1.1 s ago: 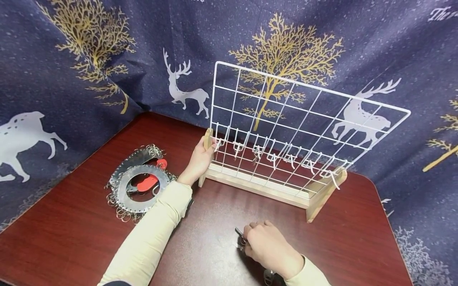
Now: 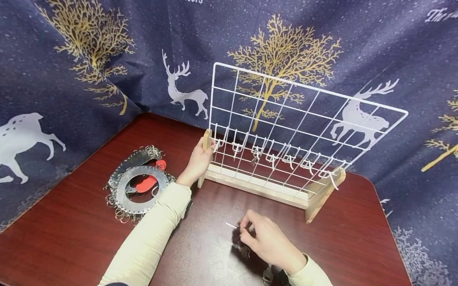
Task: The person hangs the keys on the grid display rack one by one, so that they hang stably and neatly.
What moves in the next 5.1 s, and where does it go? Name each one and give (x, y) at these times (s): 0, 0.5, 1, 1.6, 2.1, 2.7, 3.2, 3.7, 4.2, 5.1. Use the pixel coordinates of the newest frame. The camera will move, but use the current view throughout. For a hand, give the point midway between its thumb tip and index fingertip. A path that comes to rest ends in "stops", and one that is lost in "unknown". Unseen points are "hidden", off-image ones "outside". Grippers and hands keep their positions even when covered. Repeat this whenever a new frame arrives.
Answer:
small silver key with ring: (235, 227) (236, 228) (247, 223) (247, 209) (261, 192) (271, 185) (270, 180) (270, 179) (270, 169) (270, 169)
right hand: (242, 232) (238, 228) (245, 222) (252, 207) (266, 192) (276, 181) (276, 174) (275, 174) (271, 183) (234, 256)

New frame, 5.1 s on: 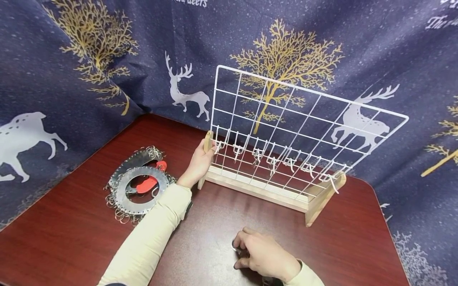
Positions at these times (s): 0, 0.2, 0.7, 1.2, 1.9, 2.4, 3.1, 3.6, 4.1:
small silver key with ring: (241, 254) (240, 253) (242, 254) (235, 249) (243, 230) (256, 212) (272, 198) (280, 191) (287, 186)
right hand: (233, 258) (236, 258) (248, 263) (247, 250) (245, 229) (260, 211) (276, 196) (286, 188) (292, 180)

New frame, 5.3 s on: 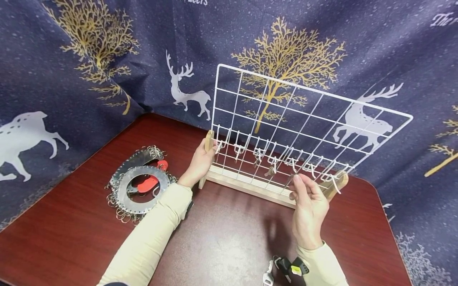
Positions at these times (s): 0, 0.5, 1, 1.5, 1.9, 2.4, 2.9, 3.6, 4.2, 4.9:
small silver key with ring: (291, 181) (289, 169) stops
silver key with ring: (281, 265) (281, 265) (281, 265) (281, 265) (281, 265) (282, 266) (282, 265) (276, 244) (278, 226) (298, 199)
right hand: (297, 177) (283, 190) (264, 220) (262, 265) (268, 271) (273, 265) (275, 257) (277, 237) (282, 223) (305, 199)

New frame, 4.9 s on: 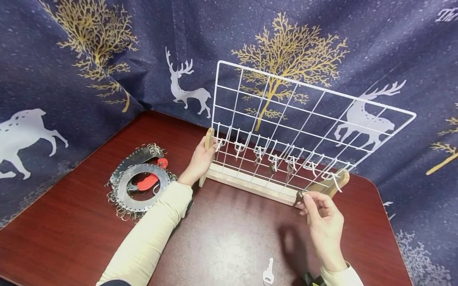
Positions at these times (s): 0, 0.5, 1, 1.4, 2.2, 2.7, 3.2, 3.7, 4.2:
silver key with ring: (298, 198) (304, 192) (308, 186) (309, 184) (309, 171) stops
silver key with broad head: (269, 273) (269, 273) (269, 273) (269, 273) (269, 273) (269, 275) (267, 271) (262, 265) (262, 264)
right hand: (306, 197) (313, 188) (316, 181) (317, 181) (296, 189) (263, 264) (265, 270) (262, 269) (261, 269)

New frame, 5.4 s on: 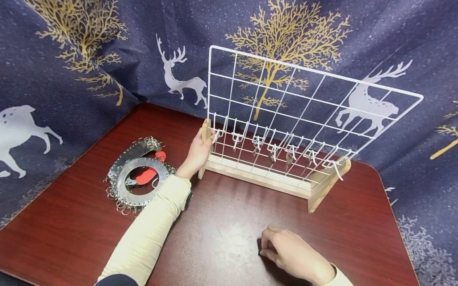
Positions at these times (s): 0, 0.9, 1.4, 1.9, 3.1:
silver key with broad head: hidden (263, 235) (267, 230) (284, 215) (336, 184)
right hand: (262, 254) (264, 237) (271, 232) (291, 216) (346, 183)

